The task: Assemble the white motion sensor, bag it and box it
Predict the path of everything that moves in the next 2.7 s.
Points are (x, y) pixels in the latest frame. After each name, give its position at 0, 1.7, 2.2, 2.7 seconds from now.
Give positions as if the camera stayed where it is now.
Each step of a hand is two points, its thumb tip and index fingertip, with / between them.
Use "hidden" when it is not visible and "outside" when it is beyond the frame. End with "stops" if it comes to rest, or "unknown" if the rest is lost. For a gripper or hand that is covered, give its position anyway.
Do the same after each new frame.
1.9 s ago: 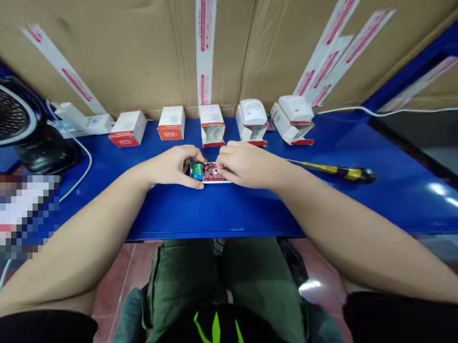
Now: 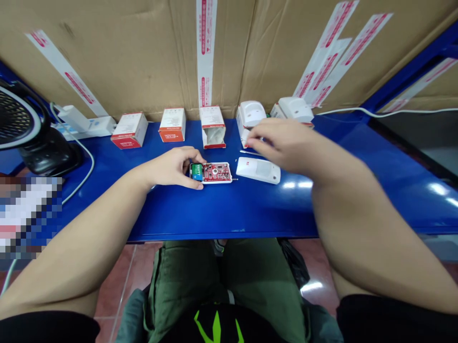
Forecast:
left hand: (202, 189)/(202, 170) (209, 192)/(220, 167) (212, 190)/(222, 174) (212, 190)/(224, 174)

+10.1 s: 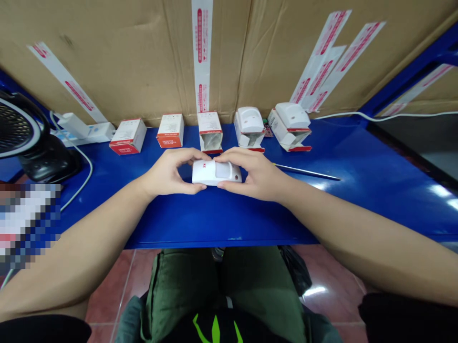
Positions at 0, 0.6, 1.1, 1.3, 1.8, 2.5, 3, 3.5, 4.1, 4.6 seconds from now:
white sensor base with red circuit board: (216, 176) (215, 173) (199, 182) (198, 183) (192, 179) (201, 178) (202, 178) (206, 171) stops
white sensor front cover: (217, 171) (215, 169) (200, 177) (198, 179) (194, 175) (201, 174) (203, 174) (206, 167) stops
left hand: (206, 189)/(210, 165) (207, 189)/(211, 160) (192, 189)/(201, 166) (185, 187)/(200, 170) (195, 181)/(195, 191) (208, 191)/(215, 167) (212, 193)/(216, 166) (217, 185)/(215, 161) (215, 178)/(213, 156) (215, 179)/(215, 158)
right hand: (218, 185)/(210, 167) (214, 188)/(212, 167) (235, 163)/(232, 166) (232, 165)/(230, 167) (232, 164)/(232, 169) (219, 176)/(220, 176) (219, 176)/(222, 175) (218, 165)/(221, 166) (224, 158)/(219, 164) (221, 162)/(221, 165)

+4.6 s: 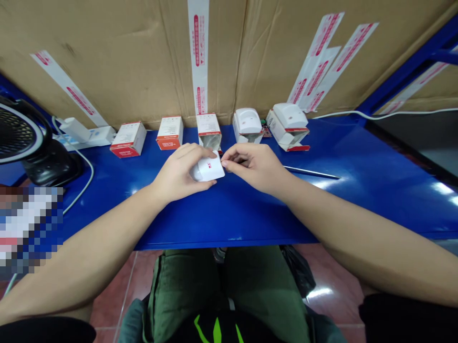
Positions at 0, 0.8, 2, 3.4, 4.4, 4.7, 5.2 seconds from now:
white sensor base with red circuit board: (205, 171) (205, 177) (189, 180) stops
white sensor front cover: (205, 169) (206, 175) (190, 177) stops
long black and yellow screwdriver: (285, 168) (285, 168) (302, 178) (294, 186) (291, 188) (287, 190) (287, 187)
left hand: (214, 180)/(214, 160) (211, 180)/(221, 166) (195, 188)/(207, 174) (204, 191)/(209, 182) (203, 193)/(208, 183) stops
right hand: (219, 163)/(220, 166) (223, 159)/(227, 168) (312, 183)/(313, 171) (297, 192)/(300, 188) (294, 190)/(300, 191) (291, 189)/(292, 200) (289, 189)/(290, 195)

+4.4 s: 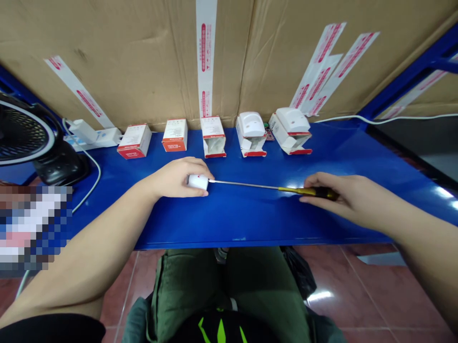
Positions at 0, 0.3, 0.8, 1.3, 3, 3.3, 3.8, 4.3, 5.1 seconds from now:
white sensor base with red circuit board: (196, 183) (196, 183) (196, 184) (195, 184) (196, 183) (200, 182) (205, 178) (202, 179) (202, 180)
white sensor front cover: (197, 180) (197, 180) (197, 181) (196, 181) (196, 180) (201, 180) (206, 175) (203, 176) (201, 176)
long black and yellow screwdriver: (294, 191) (289, 193) (289, 190) (282, 192) (279, 187) (282, 188) (299, 187) (331, 213) (331, 213)
left hand: (208, 194)/(214, 184) (207, 194)/(214, 184) (207, 196)/(213, 184) (206, 199)/(212, 186) (208, 194)/(213, 181) (212, 195)/(219, 181) (217, 189)/(219, 171) (210, 191)/(219, 172) (216, 173)/(212, 148)
right hand: (297, 193)/(303, 193) (294, 192)/(295, 202) (292, 192)/(293, 198) (279, 195)/(280, 199) (276, 189)/(287, 200) (279, 190)/(289, 202) (287, 179)/(284, 176) (237, 156)/(230, 156) unknown

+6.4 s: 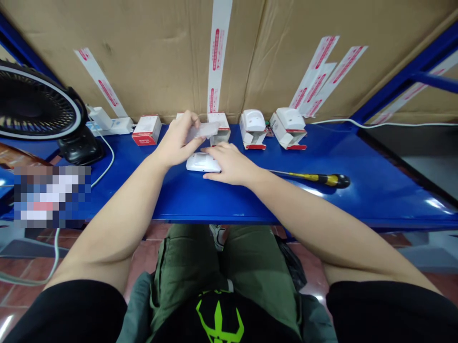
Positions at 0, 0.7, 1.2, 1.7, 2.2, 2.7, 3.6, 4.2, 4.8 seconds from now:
white sensor base with red circuit board: (204, 165) (245, 118) (232, 127) (228, 130) (219, 146) (203, 150) (221, 150) (209, 138) (212, 150)
white sensor front cover: (203, 161) (243, 115) (229, 124) (224, 124) (216, 141) (208, 148) (223, 148) (207, 140) (210, 151)
clear plastic bag: (205, 131) (208, 138) (204, 158) (196, 166) (197, 174) (206, 170) (222, 149) (205, 131) (211, 144)
left hand: (207, 137)/(203, 126) (212, 133)/(218, 139) (222, 145)/(224, 146) (213, 124)/(230, 151) (222, 145)/(225, 142) (215, 124)/(204, 132) (234, 156)/(227, 136) (210, 122)/(199, 118) (223, 143)/(204, 128)
right hand: (205, 173)/(200, 155) (235, 142)/(249, 87) (226, 149)/(235, 103) (223, 150)/(231, 114) (220, 157)/(225, 132) (207, 159)/(216, 141) (221, 133)/(220, 131) (210, 156)/(214, 134) (207, 153)/(212, 148)

